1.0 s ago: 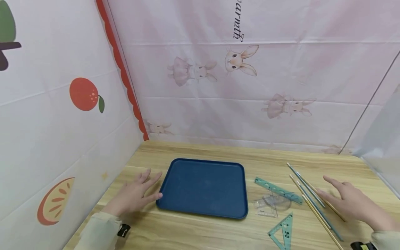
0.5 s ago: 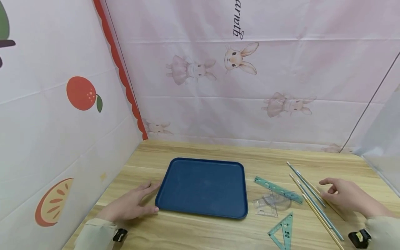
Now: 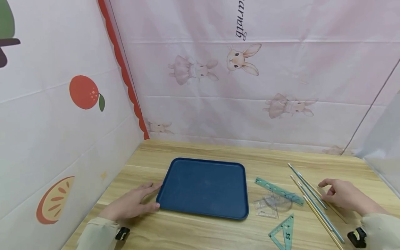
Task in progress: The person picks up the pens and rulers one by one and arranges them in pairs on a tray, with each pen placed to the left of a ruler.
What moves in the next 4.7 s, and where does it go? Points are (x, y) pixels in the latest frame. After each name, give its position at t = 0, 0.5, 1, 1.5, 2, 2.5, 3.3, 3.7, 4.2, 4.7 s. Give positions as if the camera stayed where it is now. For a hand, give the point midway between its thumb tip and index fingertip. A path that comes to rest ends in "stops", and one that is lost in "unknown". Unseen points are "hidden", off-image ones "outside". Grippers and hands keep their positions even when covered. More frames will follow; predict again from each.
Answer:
yellow pencil: (324, 199) (324, 196) (325, 195) (322, 188) (318, 183) (311, 179) (296, 176) (287, 176) (275, 174) (264, 173)
right hand: (316, 191) (317, 192) (319, 193) (318, 185) (311, 177) (304, 174) (289, 170) (280, 169) (269, 168) (257, 166)

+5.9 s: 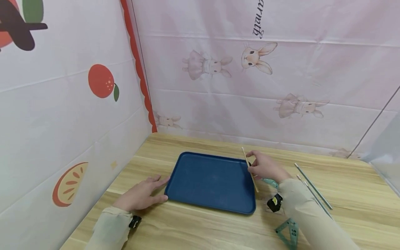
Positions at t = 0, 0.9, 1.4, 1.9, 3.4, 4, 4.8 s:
yellow pencil: (250, 169) (225, 169) (213, 169) (206, 171) (188, 176) (184, 177) (178, 177)
right hand: (244, 163) (220, 162) (208, 162) (202, 163) (185, 168) (181, 168) (176, 175)

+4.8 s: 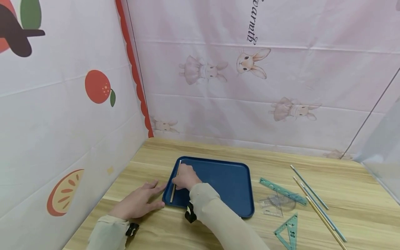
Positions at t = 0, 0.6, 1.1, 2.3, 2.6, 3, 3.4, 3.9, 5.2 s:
right hand: (173, 180) (171, 181) (172, 175) (198, 174) (209, 178) (220, 182) (235, 188) (248, 192) (285, 183)

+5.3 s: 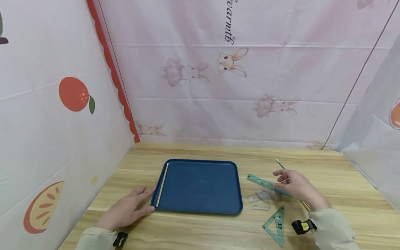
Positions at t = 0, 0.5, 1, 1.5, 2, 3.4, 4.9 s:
teal straight ruler: (270, 185) (270, 185) (269, 185) (270, 186) (270, 186) (270, 185) (268, 176)

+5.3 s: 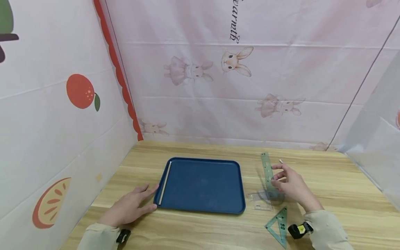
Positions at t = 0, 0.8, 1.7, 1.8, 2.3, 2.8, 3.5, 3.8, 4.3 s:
teal straight ruler: (269, 175) (260, 173) (246, 167) (245, 167) (237, 164) (230, 164) (218, 164) (212, 166) (206, 167)
right hand: (268, 174) (260, 169) (246, 163) (245, 163) (237, 160) (229, 160) (217, 160) (212, 161) (205, 162)

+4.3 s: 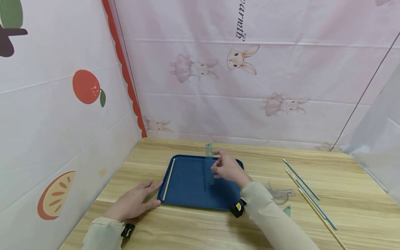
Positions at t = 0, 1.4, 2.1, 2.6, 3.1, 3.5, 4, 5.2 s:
teal straight ruler: (209, 165) (191, 171) (186, 176) (180, 178) (176, 179) stops
right hand: (209, 160) (192, 166) (184, 170) (179, 171) (175, 173) (174, 173) (174, 173) (177, 173)

